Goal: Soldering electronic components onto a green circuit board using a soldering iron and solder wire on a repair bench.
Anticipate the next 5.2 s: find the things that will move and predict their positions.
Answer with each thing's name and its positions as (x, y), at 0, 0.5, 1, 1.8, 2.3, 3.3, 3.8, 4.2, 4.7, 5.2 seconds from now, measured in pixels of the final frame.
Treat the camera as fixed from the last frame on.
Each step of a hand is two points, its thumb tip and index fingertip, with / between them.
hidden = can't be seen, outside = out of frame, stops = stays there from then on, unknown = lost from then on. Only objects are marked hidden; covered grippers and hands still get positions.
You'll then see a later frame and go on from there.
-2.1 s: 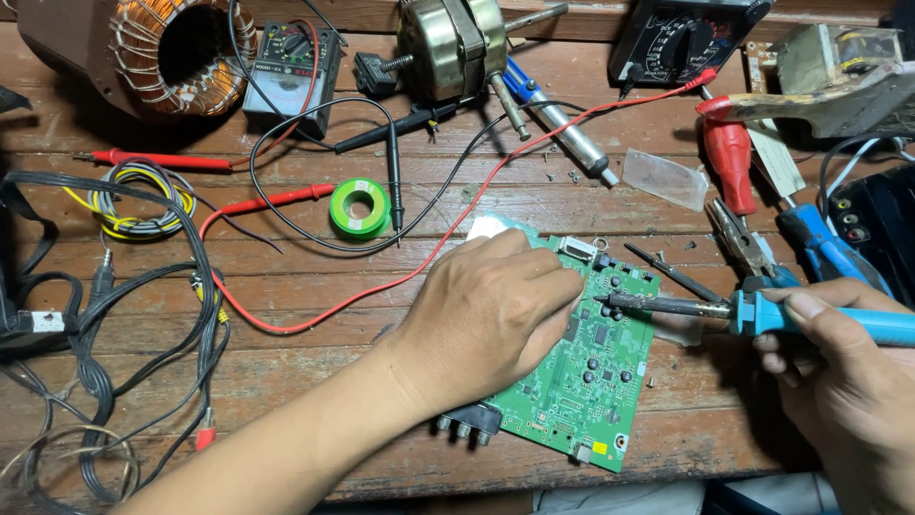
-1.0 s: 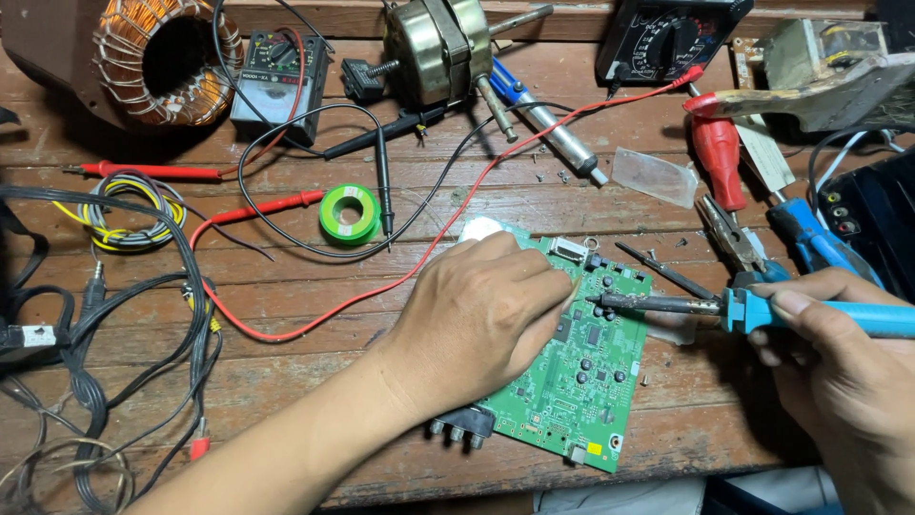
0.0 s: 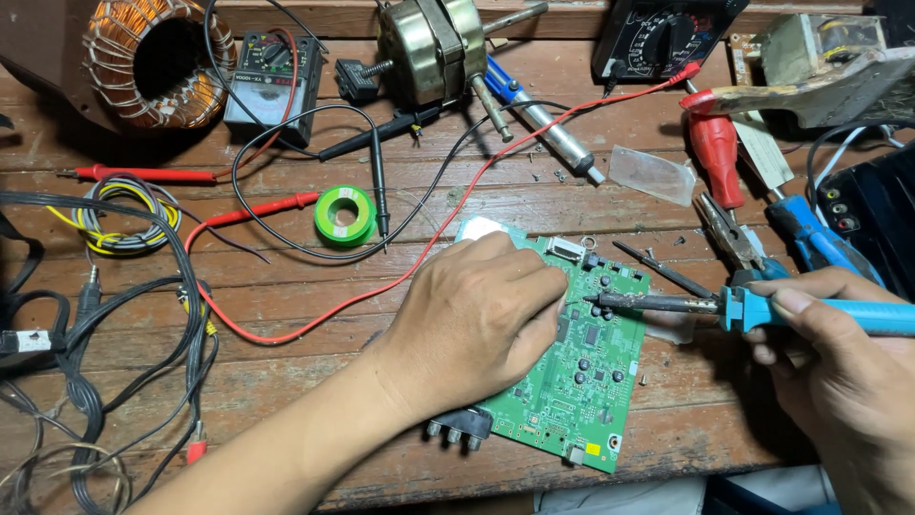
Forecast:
blue soldering iron: (752, 309) (749, 308) (750, 309) (774, 311) (794, 260) (745, 254) (738, 248) stops
thin pick tool with yellowish handle: hidden hidden hidden (541, 211) (555, 267) (558, 288) stops
left hand: (550, 298)/(525, 310) (550, 298)/(528, 310) (548, 297)/(526, 312) (525, 226)/(502, 235) (544, 277)/(527, 272) (548, 291)/(532, 291) stops
right hand: (782, 291)/(760, 294) (784, 293)/(765, 294) (781, 293)/(764, 298) (791, 327)/(780, 293) (847, 243)/(834, 240) (758, 232)/(755, 230) (751, 226)/(743, 224) (744, 222)/(742, 226) (748, 230)/(739, 221) (753, 231)/(747, 226)

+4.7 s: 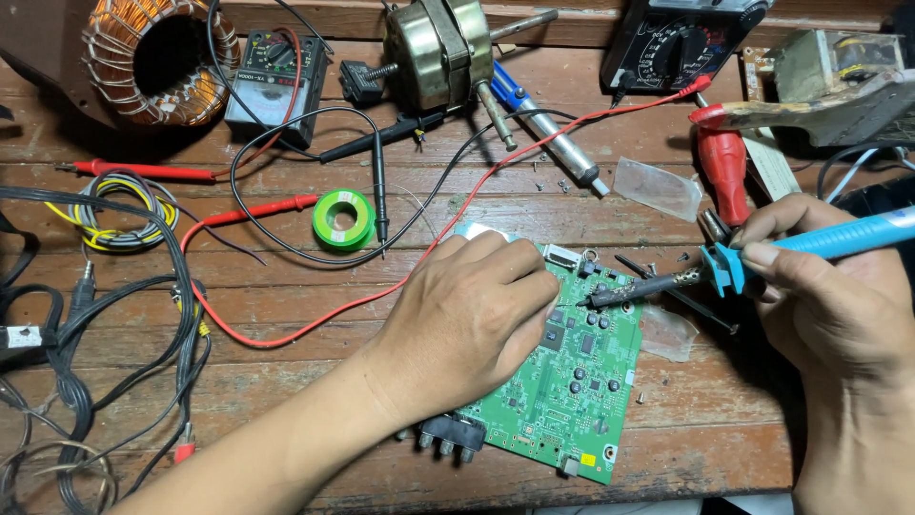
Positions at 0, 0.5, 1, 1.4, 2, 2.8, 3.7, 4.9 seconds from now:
blue soldering iron: (739, 265) (740, 266) (740, 266) (742, 270) (747, 268) (732, 261) (732, 260) (749, 241)
green circuit board: (539, 353) (539, 353) (539, 353) (539, 353) (539, 353) (539, 353) (539, 353) (518, 328)
left hand: (544, 306)/(525, 308) (545, 306)/(526, 308) (542, 303)/(523, 308) (538, 300)/(521, 308) (522, 289)/(509, 290) (524, 281)/(506, 280) (527, 284)/(506, 288) (535, 283)/(509, 290)
right hand: (754, 250)/(746, 240) (760, 252)/(754, 245) (756, 253)/(750, 246) (754, 253)/(751, 249) (748, 262)/(746, 248) (748, 252)/(740, 239) (749, 246)/(746, 241) (788, 207)/(792, 232)

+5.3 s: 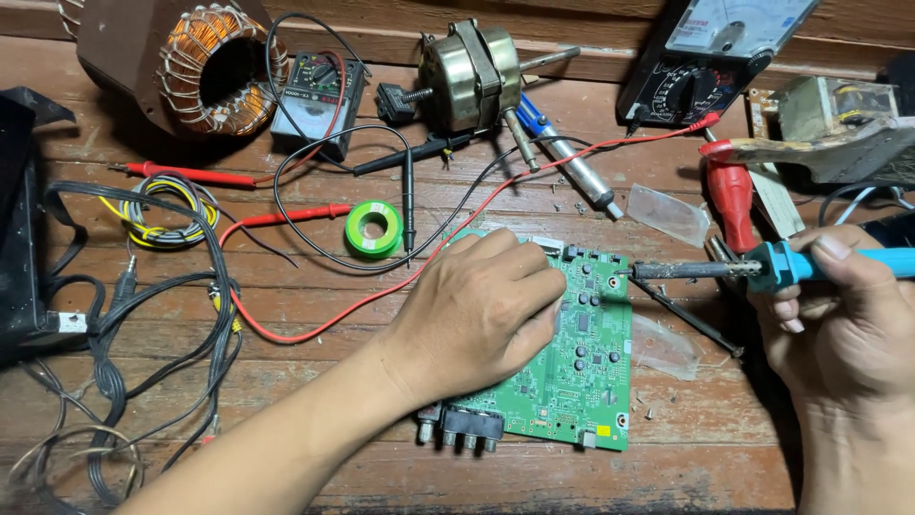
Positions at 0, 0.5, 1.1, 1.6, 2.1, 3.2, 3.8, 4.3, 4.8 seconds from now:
blue soldering iron: (775, 266) (768, 270) (739, 282) stops
right hand: (821, 249)/(801, 257) (805, 256)/(786, 256) (765, 277)/(751, 261) (752, 273)/(742, 261) (753, 275)/(742, 262) (746, 269)/(742, 267) (749, 264)/(748, 271) (750, 264)/(744, 267) (750, 261)/(752, 274)

